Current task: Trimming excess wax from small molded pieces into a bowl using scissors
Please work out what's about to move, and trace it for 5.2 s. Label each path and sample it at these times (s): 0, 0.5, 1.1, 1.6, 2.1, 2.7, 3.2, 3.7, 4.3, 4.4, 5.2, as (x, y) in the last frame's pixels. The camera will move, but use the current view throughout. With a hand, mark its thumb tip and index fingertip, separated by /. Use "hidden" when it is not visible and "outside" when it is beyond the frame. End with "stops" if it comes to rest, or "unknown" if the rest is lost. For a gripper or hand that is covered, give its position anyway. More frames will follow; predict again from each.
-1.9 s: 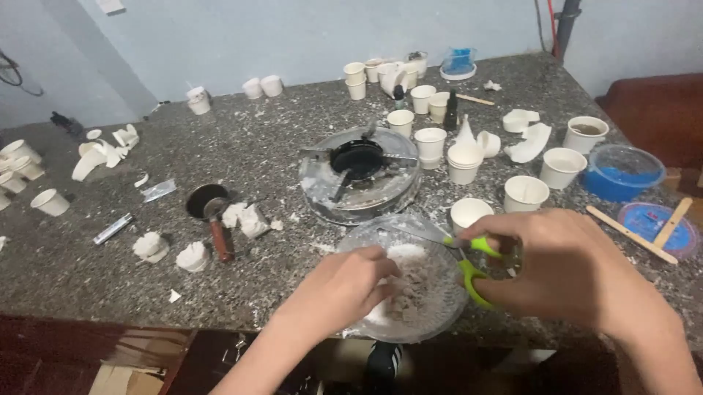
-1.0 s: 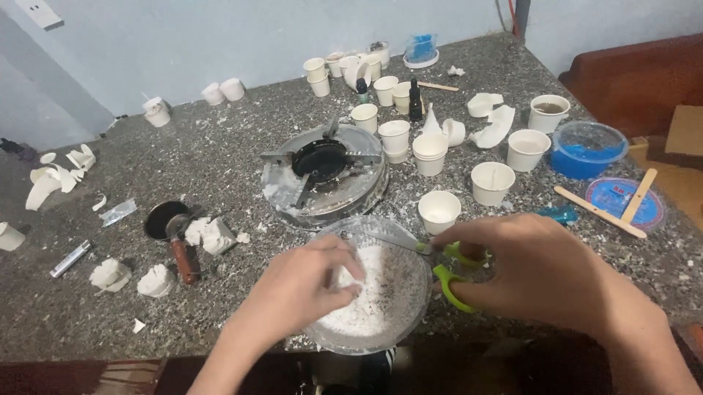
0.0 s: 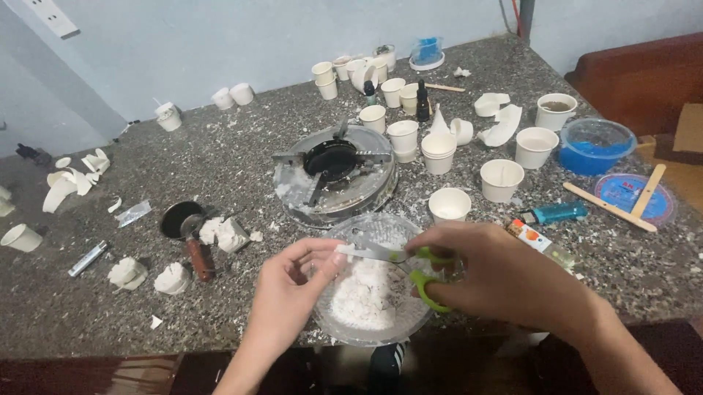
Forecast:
small white wax piece: (343, 251) (344, 255) (351, 258) (349, 254) (353, 257) (344, 254) (352, 264) (351, 261) (350, 264) (350, 262) (345, 260)
left hand: (344, 261)/(347, 249) (342, 266)/(347, 247) (350, 268)/(356, 256) (347, 265)/(346, 252) (350, 269)/(353, 254) (343, 266)/(341, 250) (355, 279)/(355, 263) (352, 274)/(353, 255) (355, 274)/(353, 257) (354, 274)/(352, 256) (350, 272)/(343, 252)
right hand: (426, 288)/(403, 257) (439, 281)/(404, 261) (438, 293)/(407, 261) (455, 281)/(421, 257) (446, 275)/(412, 252) (439, 280)/(407, 256) (427, 289)/(401, 259) (424, 293)/(402, 264) (421, 303)/(403, 272) (417, 307)/(405, 264) (435, 297)/(404, 266)

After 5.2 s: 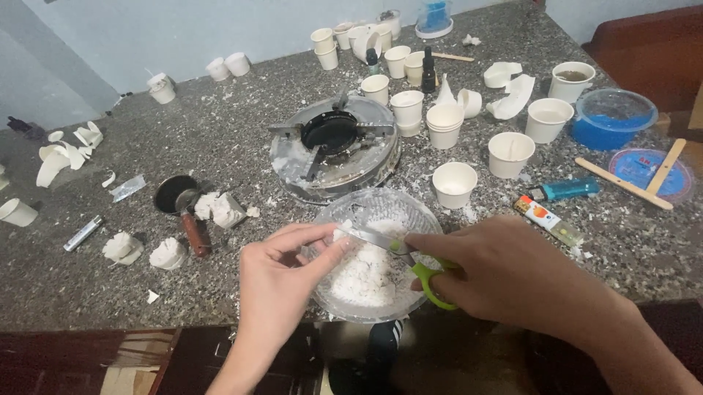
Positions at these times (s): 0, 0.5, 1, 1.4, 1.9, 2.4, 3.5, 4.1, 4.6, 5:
left hand: (347, 249)/(340, 227) (342, 246)/(339, 232) (345, 245)/(336, 235) (342, 243)/(344, 223) (340, 241)/(341, 226) (335, 240)/(334, 216) (340, 246)/(339, 225) stops
right hand: (436, 275)/(404, 243) (435, 270)/(401, 238) (432, 268)/(414, 249) (416, 299)/(408, 263) (438, 274)/(414, 244) (424, 288)/(409, 257) (430, 293)/(404, 258) (446, 277)/(415, 255) (441, 293)/(413, 268) (444, 281)/(409, 257)

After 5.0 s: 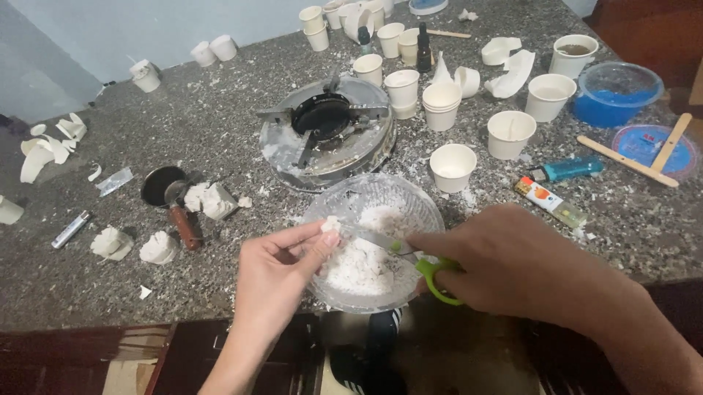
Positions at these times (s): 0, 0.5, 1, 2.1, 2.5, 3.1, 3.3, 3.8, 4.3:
green-handled scissors: (404, 250) (405, 249) (410, 247) (404, 245) (406, 253) (402, 249) (406, 251) (401, 264) (406, 256)
right hand: (442, 269)/(406, 244) (423, 286)/(410, 250) (447, 269)/(414, 244) (435, 267)/(411, 247) (442, 282)/(410, 256) (441, 265)/(409, 249) (438, 277)/(411, 254) (440, 286)/(398, 264) (440, 278)/(409, 254)

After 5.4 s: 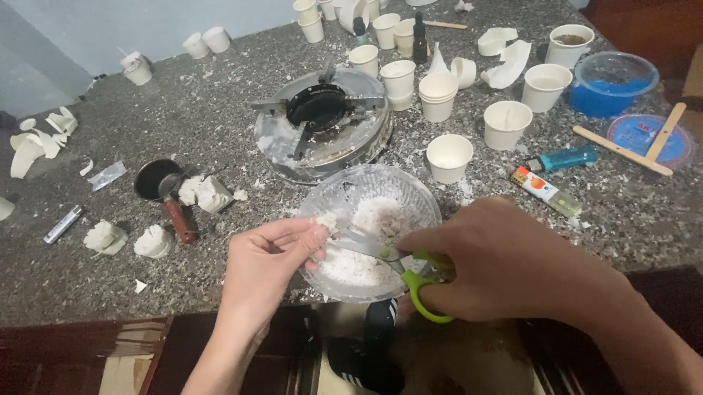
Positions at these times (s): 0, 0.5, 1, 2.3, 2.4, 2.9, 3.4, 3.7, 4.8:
green-handled scissors: (394, 257) (396, 254) (401, 255) (395, 258) (397, 259) (402, 249) (395, 257) (403, 244) (397, 247)
left hand: (320, 235)/(325, 227) (320, 235)/(324, 233) (325, 235)/(331, 223) (331, 234)/(334, 222) (327, 234)/(330, 220) (317, 228)/(319, 211) (327, 231)/(329, 222) (312, 227)/(315, 214) (325, 231)/(326, 222)
right hand: (424, 288)/(400, 263) (435, 266)/(408, 264) (426, 288)/(407, 256) (433, 286)/(436, 275) (434, 283)/(410, 265) (430, 282)/(406, 250) (439, 282)/(411, 263) (441, 267)/(419, 254) (433, 275)/(397, 234)

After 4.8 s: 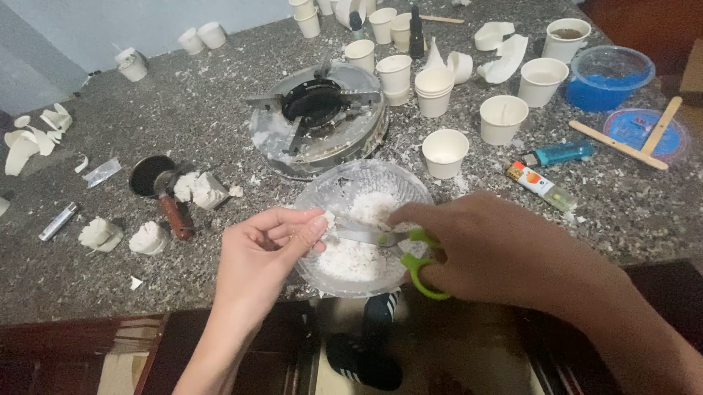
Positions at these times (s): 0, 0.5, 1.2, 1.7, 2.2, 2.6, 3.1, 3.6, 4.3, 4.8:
green-handled scissors: (393, 242) (394, 236) (395, 240) (394, 238) (395, 238) (424, 228) (454, 217) (413, 204) (398, 225) (387, 220)
small white wax piece: (330, 223) (339, 220) (339, 218) (328, 212) (346, 220) (317, 200) (324, 191) (337, 172) (344, 179) (340, 173)
left hand: (321, 227)/(322, 218) (335, 220)/(335, 212) (332, 222)/(337, 214) (323, 216)/(325, 205) (343, 226)/(342, 209) (312, 198)/(316, 190) (315, 195)/(328, 176) (336, 185)/(345, 153) (338, 188)/(348, 176) (331, 182)/(342, 174)
right hand: (429, 270)/(393, 229) (430, 250)/(395, 220) (426, 262)/(400, 231) (430, 250)/(401, 232) (424, 261)/(399, 225) (463, 227)/(453, 233) (482, 221)/(508, 231) (429, 223)/(421, 221) (398, 263)/(409, 256) (379, 264)/(404, 239)

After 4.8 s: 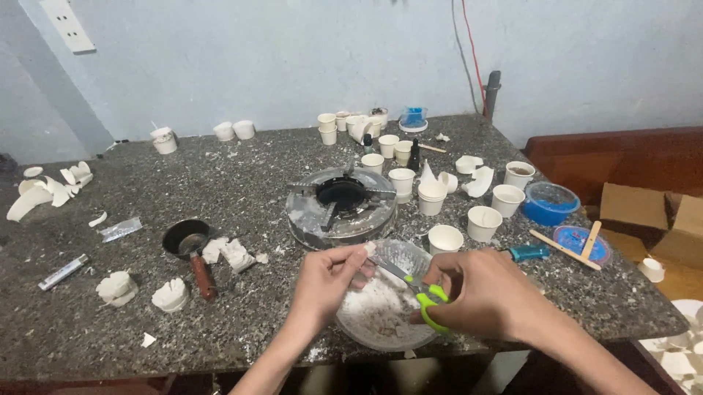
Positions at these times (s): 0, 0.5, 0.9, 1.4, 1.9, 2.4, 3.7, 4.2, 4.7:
green-handled scissors: (416, 285) (416, 286) (420, 287) (422, 283) (422, 288) (433, 284) (428, 282) (423, 289) (428, 284)
small white wax piece: (369, 249) (371, 252) (370, 253) (375, 250) (375, 254) (376, 249) (378, 248) (377, 257) (377, 261)
right hand: (411, 321)/(429, 302) (417, 319)/(433, 305) (423, 320)/(433, 307) (418, 319)/(436, 297) (437, 312)/(431, 306) (433, 316)/(450, 301) (426, 316)/(441, 295) (449, 311)/(435, 295) (459, 306)/(445, 304)

